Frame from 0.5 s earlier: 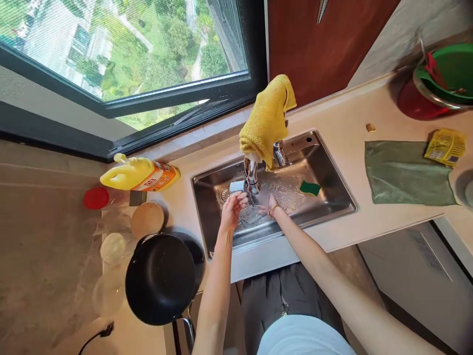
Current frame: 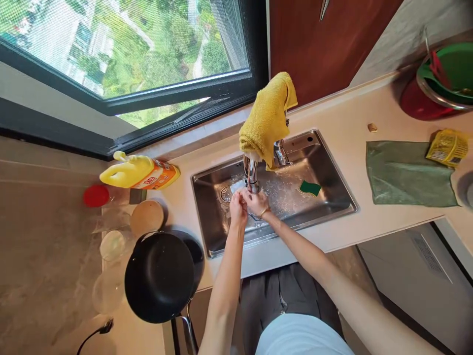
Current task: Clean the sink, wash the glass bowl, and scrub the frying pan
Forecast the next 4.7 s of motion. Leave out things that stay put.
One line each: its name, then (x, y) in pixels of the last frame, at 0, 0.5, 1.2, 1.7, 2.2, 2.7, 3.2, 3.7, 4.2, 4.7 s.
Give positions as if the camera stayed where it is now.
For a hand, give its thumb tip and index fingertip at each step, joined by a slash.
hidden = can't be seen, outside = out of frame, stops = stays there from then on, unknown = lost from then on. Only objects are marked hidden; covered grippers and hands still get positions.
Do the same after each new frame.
clear glass bowl: (249, 201) (258, 201) (252, 201) (269, 198) (280, 201) (259, 204) (263, 200) (258, 201) (261, 194) (267, 204)
left hand: (238, 190)/(242, 188) (234, 195)/(237, 190) (240, 200)/(241, 193) unknown
right hand: (245, 192)/(246, 190) (281, 189)/(277, 187) (255, 184)/(250, 178) (291, 193)/(284, 188) (304, 196)/(297, 194) (255, 204)/(255, 207) (257, 212)/(261, 214) (251, 201)/(250, 203) (262, 189)/(261, 190) (268, 199)/(268, 202)

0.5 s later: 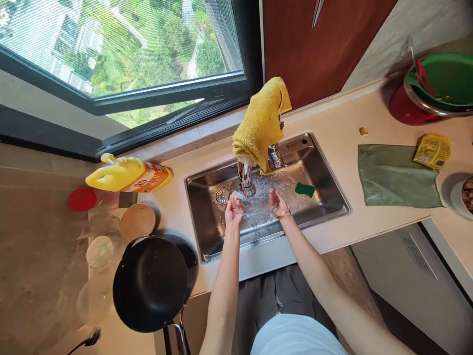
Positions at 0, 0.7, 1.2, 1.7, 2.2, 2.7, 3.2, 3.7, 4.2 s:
clear glass bowl: (253, 203) (247, 204) (264, 200) (275, 203) (255, 206) (258, 202) (253, 204) (256, 196) (262, 207)
right hand: (276, 191)/(272, 190) (250, 186)/(245, 180) (286, 195)/(279, 191) (298, 199)/(292, 196) (250, 207)/(250, 210) (252, 215)/(256, 217) (246, 203)/(246, 206) (257, 192)/(256, 192) (263, 202)/(263, 204)

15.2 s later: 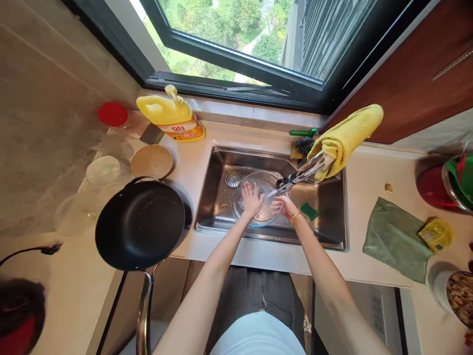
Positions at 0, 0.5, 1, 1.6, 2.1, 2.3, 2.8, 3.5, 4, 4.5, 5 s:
clear glass bowl: (257, 198) (250, 191) (268, 213) (281, 208) (244, 200) (239, 201) (244, 207) (268, 204) (274, 201) (298, 211) (263, 207)
left hand: (266, 194)/(258, 183) (259, 209)/(262, 204) (266, 191)/(263, 191) (259, 206)/(264, 195) (230, 211)/(220, 198) (221, 215)/(216, 202) (220, 216)/(228, 202) (282, 192)/(279, 184) (258, 199)/(256, 187) (272, 185)/(284, 188) (239, 189)/(243, 185)

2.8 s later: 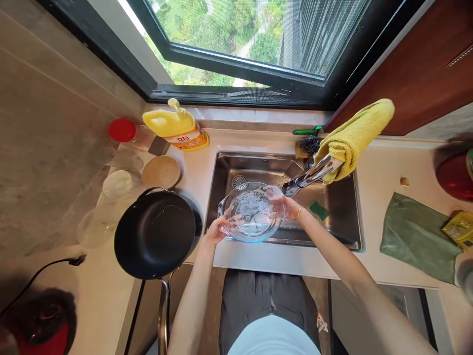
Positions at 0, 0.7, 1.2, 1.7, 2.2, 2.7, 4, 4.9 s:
clear glass bowl: (252, 212) (277, 206) (282, 203) (309, 213) (272, 210) (246, 199) (376, 225) (397, 231)
left hand: (229, 222)/(235, 207) (289, 194)/(286, 186) (266, 202)/(263, 190) (279, 187)/(291, 190) (246, 194)/(250, 190) (222, 200)/(218, 189) (322, 217)/(344, 222) (326, 219)/(344, 222)
right hand: (274, 201)/(267, 195) (292, 216)/(297, 195) (300, 214)/(306, 192) (331, 232)/(338, 206) (294, 208)/(287, 198) (266, 190)/(261, 180) (384, 207)/(376, 193) unknown

